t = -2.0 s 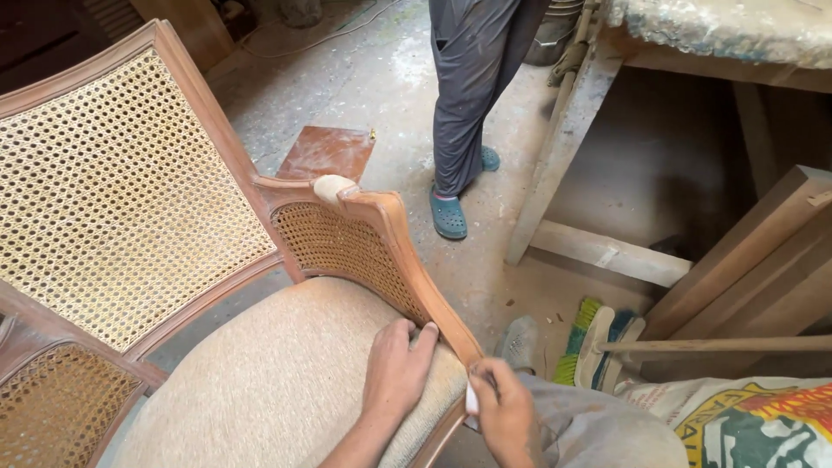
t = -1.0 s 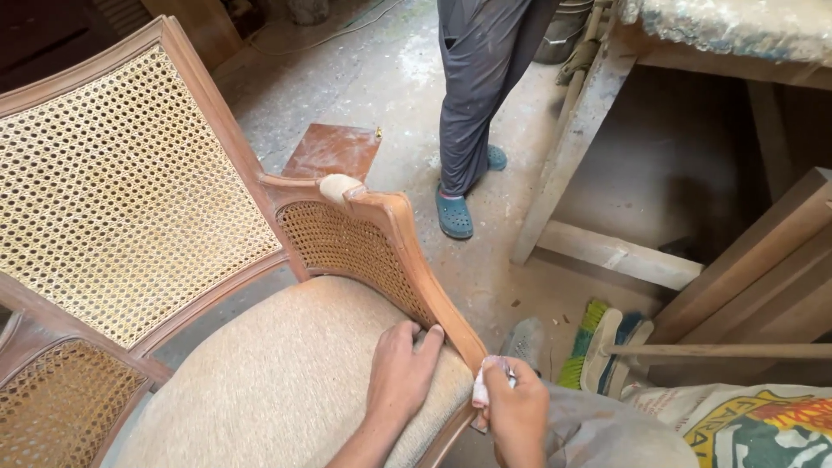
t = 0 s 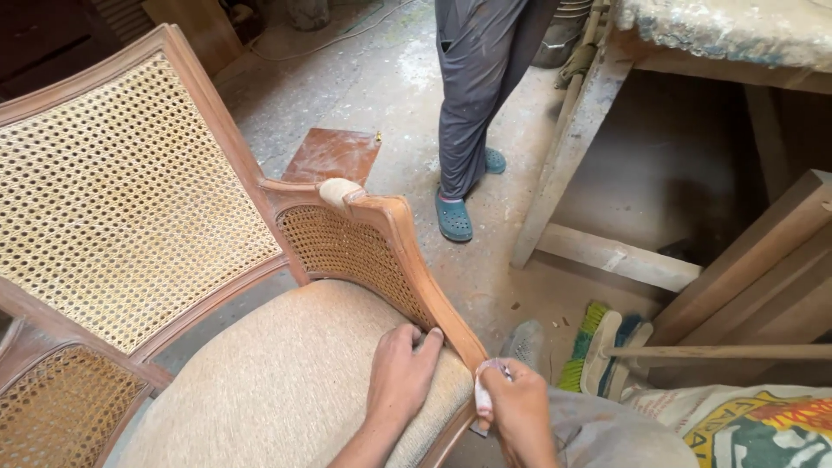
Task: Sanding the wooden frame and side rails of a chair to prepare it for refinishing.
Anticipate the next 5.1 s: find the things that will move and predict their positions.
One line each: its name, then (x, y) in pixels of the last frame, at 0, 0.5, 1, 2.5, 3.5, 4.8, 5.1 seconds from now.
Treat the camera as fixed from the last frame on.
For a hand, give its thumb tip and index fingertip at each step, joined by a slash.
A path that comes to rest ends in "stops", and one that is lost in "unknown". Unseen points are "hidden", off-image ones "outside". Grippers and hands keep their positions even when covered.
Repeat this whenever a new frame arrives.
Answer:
small folded piece of sandpaper: (484, 390) (484, 397) (482, 397) (526, 360) (489, 367) (492, 348) (484, 339)
left hand: (436, 331)/(428, 356) (429, 346)/(417, 363) stops
right hand: (479, 372)/(473, 372) (483, 377)/(475, 377) (481, 377)/(474, 377) (514, 360)/(512, 362) (489, 373)/(483, 352) (482, 349)/(484, 351) (473, 339)/(483, 344)

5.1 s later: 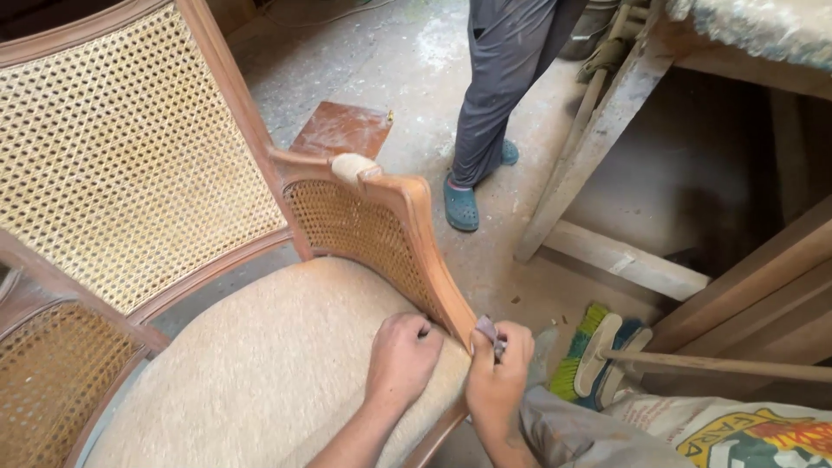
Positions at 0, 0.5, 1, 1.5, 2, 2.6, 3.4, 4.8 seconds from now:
small folded piece of sandpaper: (490, 333) (504, 357) (496, 331) (465, 285) (515, 357) (451, 334) (494, 360) (516, 364)
left hand: (430, 335)/(420, 350) (432, 335)/(428, 356) (439, 330)/(443, 341) (438, 336)/(436, 353) (439, 341)/(440, 362) (404, 330)/(421, 318) (407, 334)/(415, 336) (406, 333)/(410, 343)
right hand: (479, 332)/(489, 338) (494, 359)/(501, 360) (487, 337)/(493, 331) (457, 292)/(461, 284) (516, 372)/(515, 342) (467, 344)/(462, 315) (491, 369)/(484, 349) (510, 364)/(510, 355)

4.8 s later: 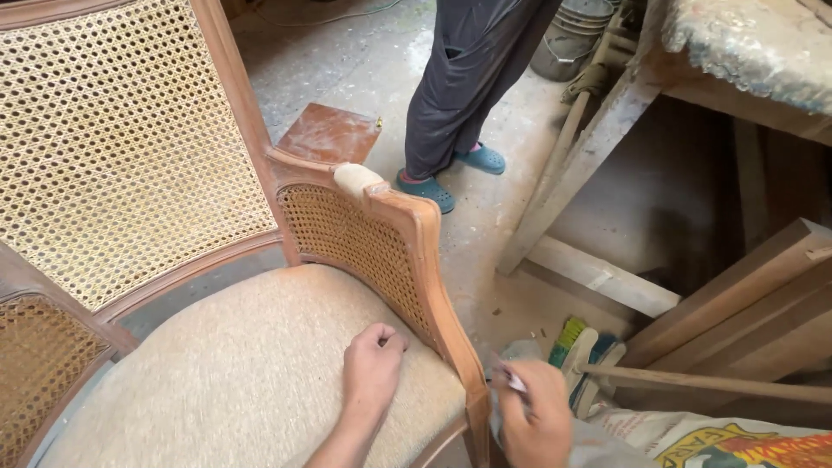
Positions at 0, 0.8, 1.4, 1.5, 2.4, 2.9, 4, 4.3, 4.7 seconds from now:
small folded piece of sandpaper: (508, 377) (503, 389) (481, 376) (479, 365) (513, 397) (463, 312) (493, 384) (474, 349) (469, 323)
right hand: (502, 376)/(502, 367) (502, 395)/(497, 389) (464, 378)/(476, 358) (467, 365)/(474, 361) (496, 400)/(502, 399) (448, 306)/(453, 314) (472, 377)/(478, 376) (457, 340)/(464, 342) (448, 321)/(464, 331)

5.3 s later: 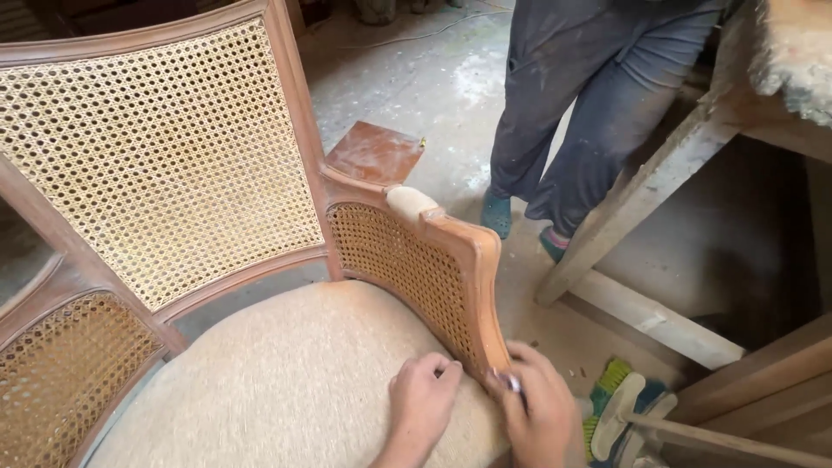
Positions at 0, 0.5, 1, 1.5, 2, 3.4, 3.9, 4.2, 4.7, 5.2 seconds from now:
small folded piece of sandpaper: (508, 381) (614, 449) outside (548, 428) (456, 323) (494, 304) (499, 319) (488, 305) (490, 306) (498, 311)
wooden cane armchair with beige seat: (270, 291) (270, 291) (276, 293) (266, 297) (266, 276) (257, 280) stops
left hand: (455, 363)/(456, 389) (464, 374)/(461, 392) (524, 410)/(477, 385) (467, 300)/(443, 329) (449, 262)/(422, 303) (447, 263)/(422, 296) (448, 264)/(424, 294) (448, 264)/(423, 289) (449, 266)/(424, 290) (452, 264)/(425, 296)
right hand: (495, 374)/(502, 374) (540, 433)/(559, 440) outside (537, 418)/(546, 400) (450, 335)/(464, 321) (472, 300)/(482, 310) (475, 317)/(485, 323) (470, 302)/(479, 307) (474, 300)/(481, 311) (475, 305)/(485, 315)

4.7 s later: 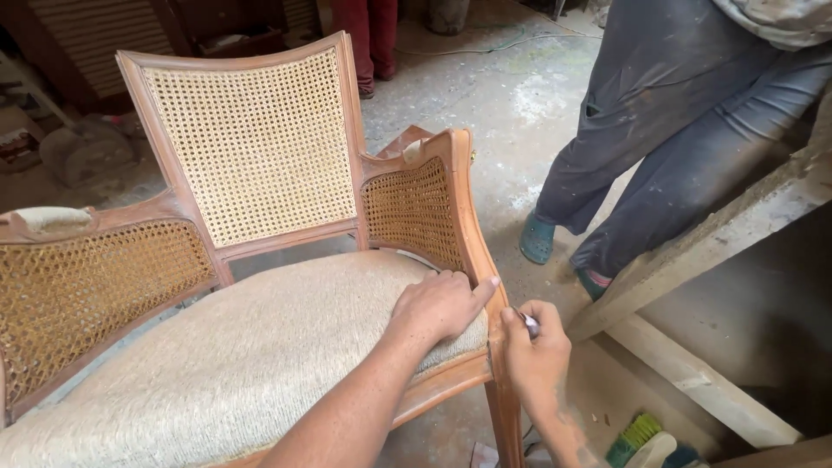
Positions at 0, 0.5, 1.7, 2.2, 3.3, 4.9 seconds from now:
small folded piece of sandpaper: (528, 322) (535, 330) (526, 307) (531, 322) (528, 314) (519, 353)
right hand: (512, 313)/(518, 326) (512, 319)/(521, 330) (509, 301)/(514, 307) (509, 317)/(518, 322) (511, 308)/(515, 318) (540, 352)/(511, 341)

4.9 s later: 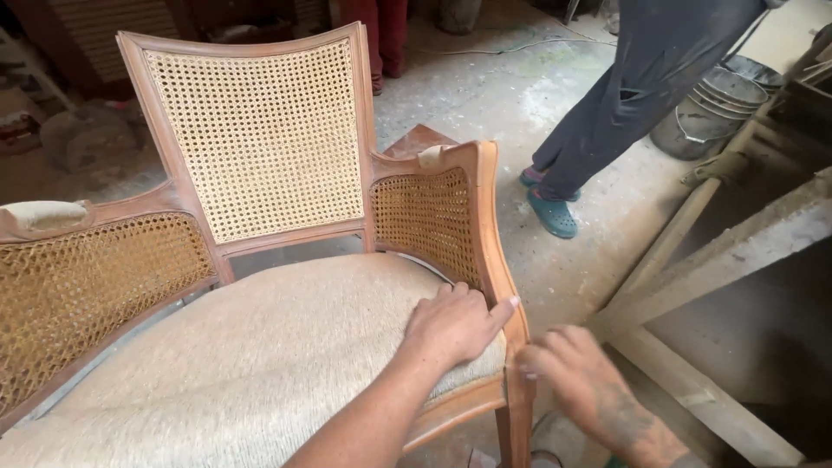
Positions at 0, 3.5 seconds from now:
wooden cane armchair with beige seat: (304, 261) (362, 261)
left hand: (516, 294)/(476, 310) (419, 352)/(404, 358)

